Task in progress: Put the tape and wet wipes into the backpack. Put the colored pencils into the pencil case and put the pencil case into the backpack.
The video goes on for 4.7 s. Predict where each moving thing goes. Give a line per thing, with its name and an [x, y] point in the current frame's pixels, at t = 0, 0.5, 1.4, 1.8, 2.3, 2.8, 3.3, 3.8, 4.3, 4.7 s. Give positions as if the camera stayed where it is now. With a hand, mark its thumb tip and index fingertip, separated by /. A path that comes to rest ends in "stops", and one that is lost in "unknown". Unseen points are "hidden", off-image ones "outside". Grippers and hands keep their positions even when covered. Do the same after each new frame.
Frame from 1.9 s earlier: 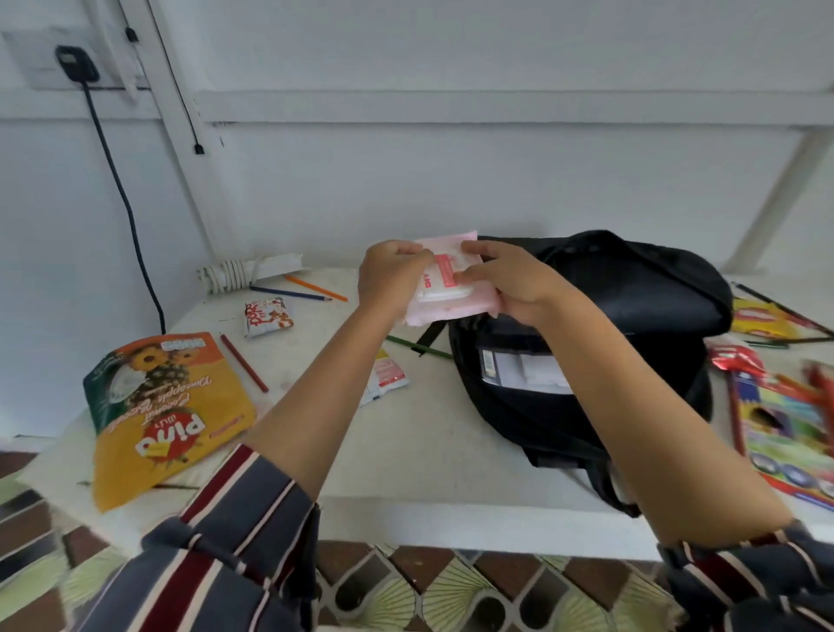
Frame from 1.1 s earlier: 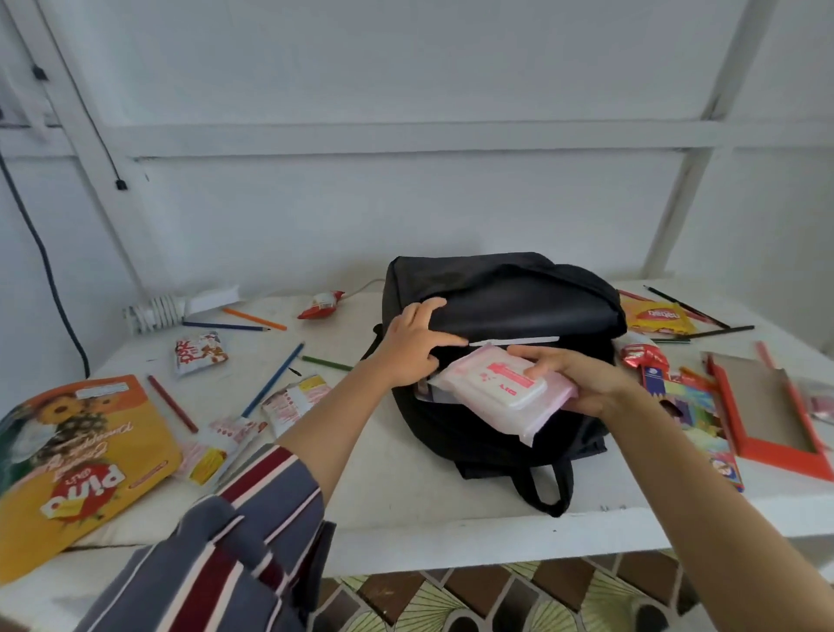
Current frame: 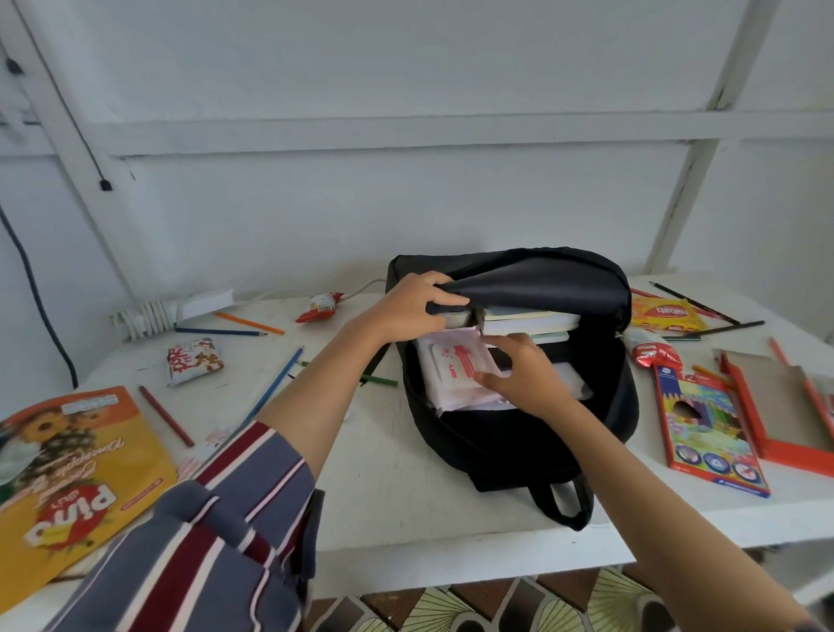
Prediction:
pink wet wipes pack: [459, 369] [453, 360] [447, 350] [449, 347] [448, 333] [459, 327] hidden hidden hidden hidden
black backpack: [512, 365] [513, 366] [512, 361] [510, 362] [512, 364] [515, 364] [510, 364] [500, 357] [484, 361] [484, 361]
left hand: [440, 311]/[467, 293] [439, 313]/[467, 294] [440, 318]/[467, 303] [439, 318]/[467, 301] [441, 317]/[468, 304] [440, 323]/[467, 305] [443, 343]/[469, 339] [528, 317]/[528, 321] [700, 388]/[706, 365] [710, 410]/[661, 372]
right hand: [476, 372]/[478, 339] [451, 415]/[436, 376] [460, 380]/[436, 354] [455, 393]/[439, 357] [444, 373]/[436, 340] [432, 360]/[429, 328] [468, 390]/[457, 358] [581, 412]/[560, 380] [772, 422]/[754, 393] outside/[823, 391]

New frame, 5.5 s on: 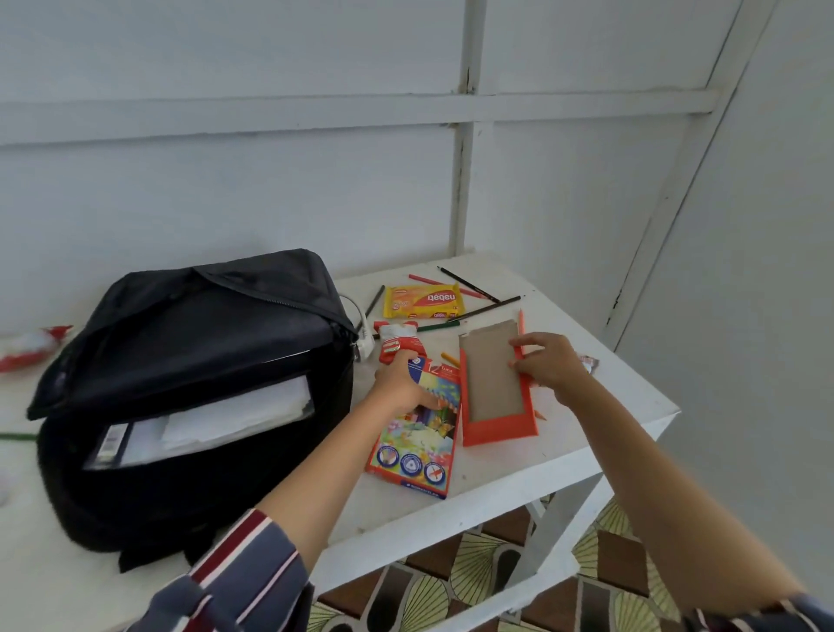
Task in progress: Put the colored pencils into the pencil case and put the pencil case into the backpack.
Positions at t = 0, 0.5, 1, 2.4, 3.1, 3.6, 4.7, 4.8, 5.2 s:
colored pencil box: [418, 430] [425, 420] [423, 411] [428, 411] [443, 411] [439, 401] [430, 406] [430, 407] [436, 416]
red cardboard pencil tray: [495, 382] [522, 288] [490, 286] [465, 291] [451, 292] [446, 286] [439, 308] [438, 303] [447, 320]
left hand: [443, 406]/[417, 358] [438, 393]/[431, 331] [436, 382]/[426, 320] [441, 386]/[424, 319] [445, 349]/[422, 312] [435, 331]/[419, 310] [429, 331]/[411, 313] [433, 330]/[409, 300] [438, 341]/[422, 323]
right hand: [514, 368]/[510, 346] [543, 293]/[561, 267] [509, 288]/[529, 268] [487, 289]/[491, 258] [492, 295]/[472, 291] [484, 296]/[470, 286] [477, 307]/[469, 317] [477, 306]/[471, 301] [482, 317]/[473, 331]

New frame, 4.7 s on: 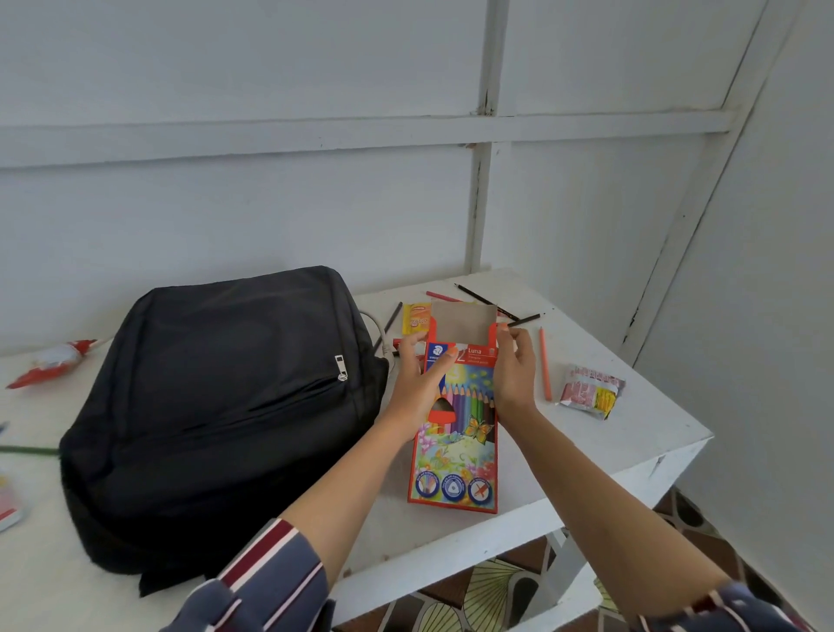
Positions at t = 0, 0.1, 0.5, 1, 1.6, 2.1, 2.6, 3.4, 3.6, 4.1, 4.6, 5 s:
colored pencil box: [455, 427] [456, 428] [461, 438] [453, 461] [452, 468] stops
red cardboard pencil tray: [463, 326] [462, 321] [471, 339] [473, 370] [479, 375] [474, 373] [477, 371] [476, 359] stops
yellow-orange pencil: [533, 414] [533, 414] [533, 414] [533, 414] [537, 413] [540, 413] [528, 387] [531, 390] [541, 390] [512, 266] [471, 322] [470, 336]
salmon pink pencil: [545, 364] [545, 364] [545, 364] [545, 364] [545, 364] [545, 364] [545, 364] [545, 364] [561, 340] [580, 268] [500, 319] [486, 348]
left hand: [453, 350]/[434, 330] [457, 348]/[432, 317] [462, 360]/[444, 341] [458, 389]/[444, 364] [464, 393]/[451, 373] [455, 387]/[446, 373] [460, 386]/[445, 377] [517, 377]/[531, 376] [522, 380]/[528, 379] [491, 282]/[497, 277] [461, 325]/[460, 323] [469, 338]/[468, 337]
right hand: [501, 326]/[493, 336] [502, 325]/[494, 319] [506, 336]/[497, 350] [511, 373]/[508, 353] [497, 404]/[515, 399] [505, 398]/[528, 391] [517, 377]/[535, 375] [535, 348]/[564, 346] [544, 352]/[559, 346] [556, 275]/[555, 284] [486, 328]/[486, 322] [476, 361]/[475, 337]

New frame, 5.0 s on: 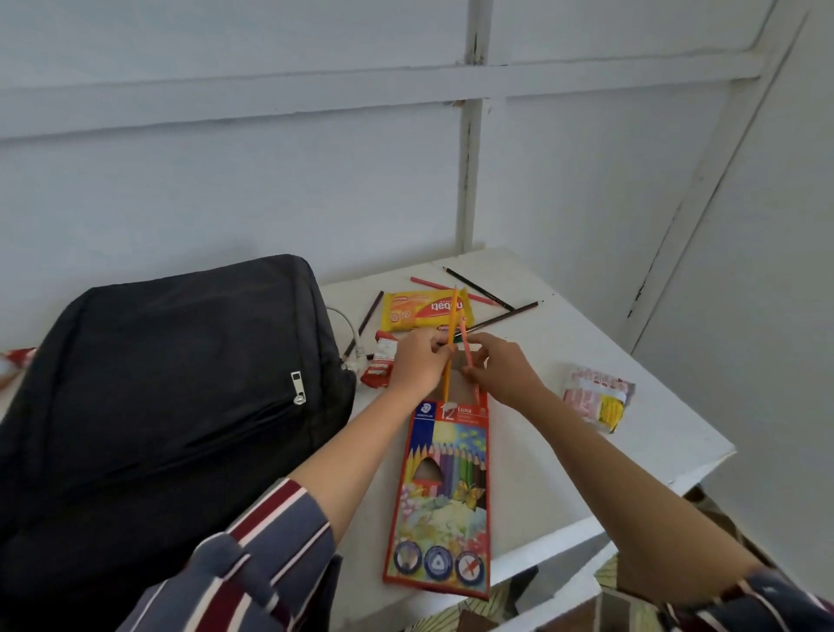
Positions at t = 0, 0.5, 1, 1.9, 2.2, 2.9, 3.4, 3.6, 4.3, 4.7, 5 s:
colored pencil box: [440, 495] [441, 496] [439, 494] [438, 498] [436, 496] [437, 497] [437, 495] [440, 494] [467, 487] stops
yellow-orange pencil: [451, 345] [450, 348] [446, 331] [464, 349] [466, 364] [468, 374] [473, 388] [479, 391] [493, 387] stops
salmon pink pencil: [469, 361] [472, 366] [477, 372] hidden hidden [497, 388] stops
dark brown pencil: [500, 317] [500, 317] [500, 317] [500, 317] [500, 317] [500, 317] [500, 317] [500, 317] [500, 317] [484, 323] [489, 328]
left hand: [454, 339]/[453, 336] [454, 342]/[455, 351] [448, 324]/[445, 321] [470, 346]/[465, 350] [475, 362]/[474, 358] [479, 388]/[478, 384] [476, 398]/[479, 381] [481, 394]/[480, 372] [429, 331]/[433, 336] [440, 340]/[442, 336] [439, 340]/[443, 337]
right hand: [463, 364]/[463, 335] [454, 410]/[461, 362] [453, 409]/[469, 356] [453, 409]/[474, 388] [453, 405]/[472, 362] [456, 405]/[474, 361] [455, 406]/[477, 372] [460, 405]/[482, 381] [526, 321]/[534, 326] [494, 306]/[518, 314] [503, 315]/[519, 316]

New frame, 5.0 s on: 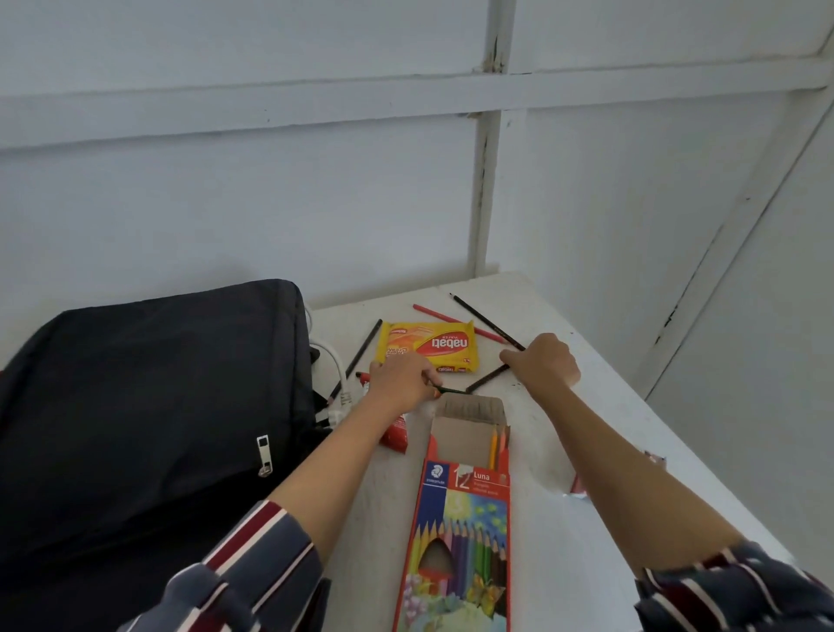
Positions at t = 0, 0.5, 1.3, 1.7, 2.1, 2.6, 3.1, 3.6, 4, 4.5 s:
dark green pencil: [440, 388] [449, 383] [452, 338] [448, 392] [445, 401] [439, 408] [446, 411] [469, 392] [464, 396] [471, 418]
dark brown pencil: [495, 374] [522, 370] [496, 347] [490, 385] [487, 411] [489, 427] [492, 436] [488, 449] stops
left hand: [438, 384]/[443, 380] [441, 372]/[445, 372] [457, 314]/[478, 303] [457, 381]/[472, 344] [454, 389]/[467, 360] [446, 407]/[460, 364] [452, 413]/[461, 373] [470, 399]/[478, 356] [470, 401]/[470, 361] [485, 441]/[486, 411]
right hand: [513, 357]/[531, 362] [522, 363]/[537, 367] [488, 373]/[484, 341] [481, 403]/[477, 372] [468, 439]/[476, 391] [464, 480]/[476, 404] [465, 477]/[481, 408] [467, 481]/[476, 426] [462, 477]/[476, 404] [463, 476]/[485, 401]

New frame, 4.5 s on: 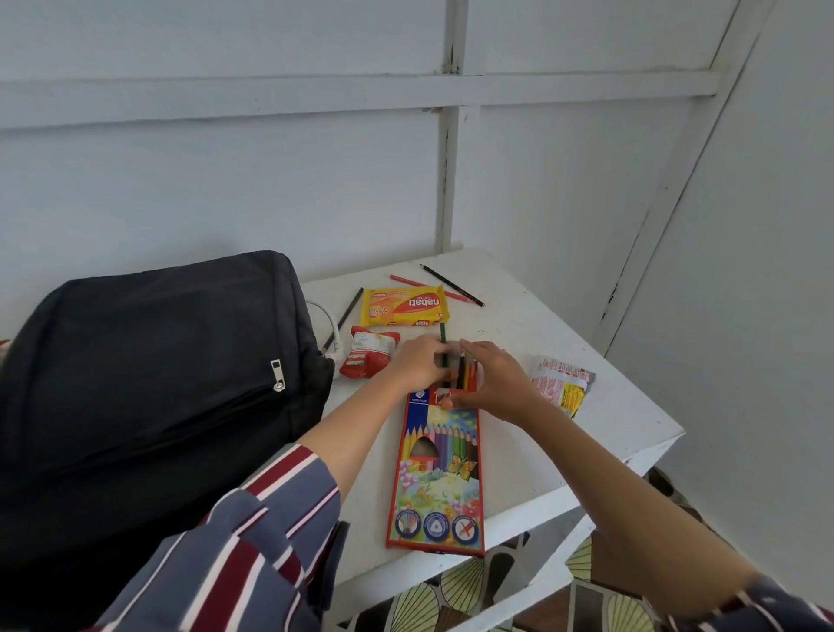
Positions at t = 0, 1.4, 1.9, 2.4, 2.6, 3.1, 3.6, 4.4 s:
dark green pencil: [444, 352] [456, 370] stops
dark purple pencil: [344, 318] [344, 318] [344, 318] [353, 299] [357, 291] [358, 298] [356, 292] [373, 273]
red pencil: [430, 288] [430, 288] [430, 288] [430, 288] [430, 288] [420, 277] [426, 260] [444, 253]
left hand: [457, 371]/[457, 350] [450, 375]/[457, 362] [451, 365]/[454, 363] [358, 299]/[366, 281] [349, 302]/[352, 280] [340, 304]/[345, 292] [332, 297]/[355, 285] [372, 266]/[381, 258]
right hand: [440, 395]/[456, 338] [439, 397]/[453, 351] [437, 391]/[448, 353] [448, 287]/[446, 281] [449, 280]/[444, 275] [450, 288]/[457, 294] [450, 277]/[453, 280] [452, 271]/[438, 260]

